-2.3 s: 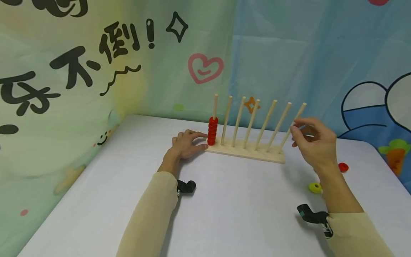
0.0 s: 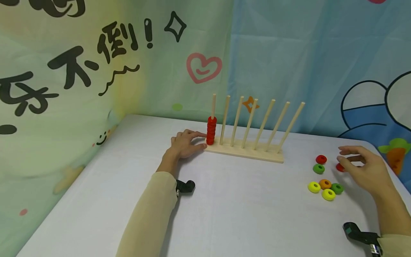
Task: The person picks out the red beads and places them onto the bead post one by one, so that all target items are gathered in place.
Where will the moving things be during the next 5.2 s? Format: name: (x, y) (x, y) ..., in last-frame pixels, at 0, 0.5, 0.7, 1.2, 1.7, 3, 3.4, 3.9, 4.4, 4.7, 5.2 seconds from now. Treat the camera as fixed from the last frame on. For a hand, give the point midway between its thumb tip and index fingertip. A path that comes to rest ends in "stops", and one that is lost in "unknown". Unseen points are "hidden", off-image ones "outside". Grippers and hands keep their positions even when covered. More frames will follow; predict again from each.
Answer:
red wooden bead: (340, 168) (340, 168) (340, 168) (340, 168) (340, 168) (337, 172) (342, 168) (340, 158) (329, 150) (320, 147) (305, 143)
right hand: (339, 152) (348, 156) (350, 157) (348, 162) (345, 166) (337, 167) (340, 160) (333, 157) (324, 148) (317, 146) (302, 142)

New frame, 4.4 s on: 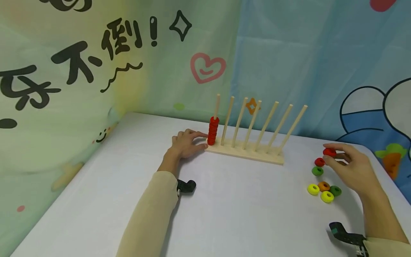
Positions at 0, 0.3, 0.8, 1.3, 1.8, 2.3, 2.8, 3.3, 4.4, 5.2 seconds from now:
red wooden bead: (329, 153) (321, 149) (306, 146) (290, 142) (280, 142) (269, 141) (261, 140) (254, 133) (235, 123) (223, 110)
right hand: (324, 151) (317, 148) (303, 145) (288, 143) (278, 143) (267, 143) (260, 141) (252, 135) (235, 124) (225, 112)

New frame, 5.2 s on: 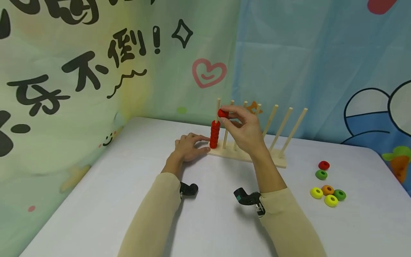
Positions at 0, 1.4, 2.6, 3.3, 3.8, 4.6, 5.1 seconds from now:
red wooden bead: (223, 114) (220, 98) (216, 118) stops
right hand: (225, 115) (221, 100) (230, 108) (249, 117) (264, 126) (295, 136) (311, 141)

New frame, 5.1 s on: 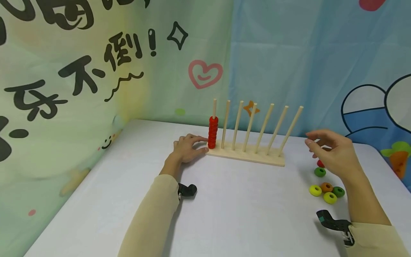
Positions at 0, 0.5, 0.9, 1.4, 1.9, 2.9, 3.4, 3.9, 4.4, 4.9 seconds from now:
red wooden bead: (320, 163) (320, 163) (320, 163) (320, 163) (320, 163) (327, 167) (331, 164) (333, 151) (315, 146) (292, 142)
right hand: (308, 139) (321, 147) (322, 152) (324, 160) (326, 164) (327, 167) (328, 163) (329, 151) (313, 146) (292, 144)

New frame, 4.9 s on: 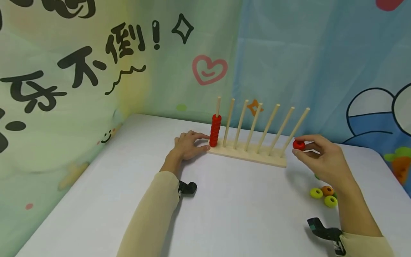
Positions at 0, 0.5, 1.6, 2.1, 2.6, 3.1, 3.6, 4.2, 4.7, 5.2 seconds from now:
red wooden bead: (299, 145) (283, 145) (261, 137) (251, 133) (242, 125) (230, 120) (221, 107) (220, 97) (219, 96) (215, 112)
right hand: (296, 146) (281, 146) (260, 141) (252, 136) (243, 129) (232, 122) (223, 109) (222, 98) stops

